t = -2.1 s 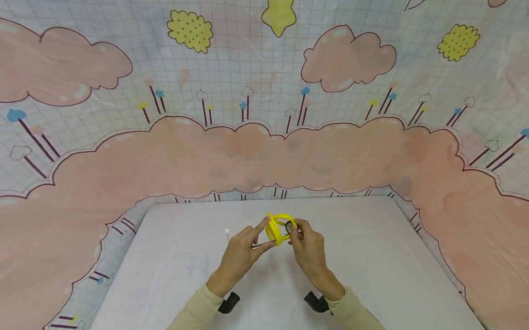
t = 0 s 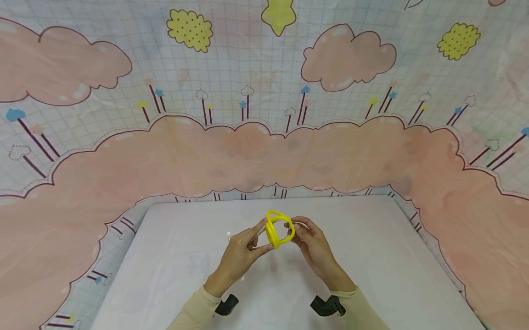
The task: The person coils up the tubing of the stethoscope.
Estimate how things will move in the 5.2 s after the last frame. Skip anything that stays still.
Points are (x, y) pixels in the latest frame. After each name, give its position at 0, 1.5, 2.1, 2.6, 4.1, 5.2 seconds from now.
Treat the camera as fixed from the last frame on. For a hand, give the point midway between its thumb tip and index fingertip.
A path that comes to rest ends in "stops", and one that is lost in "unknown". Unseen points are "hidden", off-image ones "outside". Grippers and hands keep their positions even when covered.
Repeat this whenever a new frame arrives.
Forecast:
right hand: (286, 224) (280, 229) (281, 228) (280, 232) (274, 234) (276, 237)

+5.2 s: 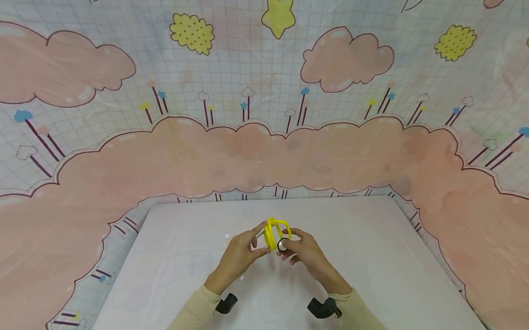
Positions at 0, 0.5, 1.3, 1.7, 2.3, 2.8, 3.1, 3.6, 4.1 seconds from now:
stethoscope with yellow tubing: (274, 235) (272, 234) (272, 238) (272, 235) (273, 230) (270, 227) stops
left hand: (263, 236) (262, 235) (262, 239) (258, 238) (252, 236) (247, 233) stops
right hand: (276, 236) (277, 234) (279, 227) (281, 225) (282, 221) (280, 218) (278, 216) stops

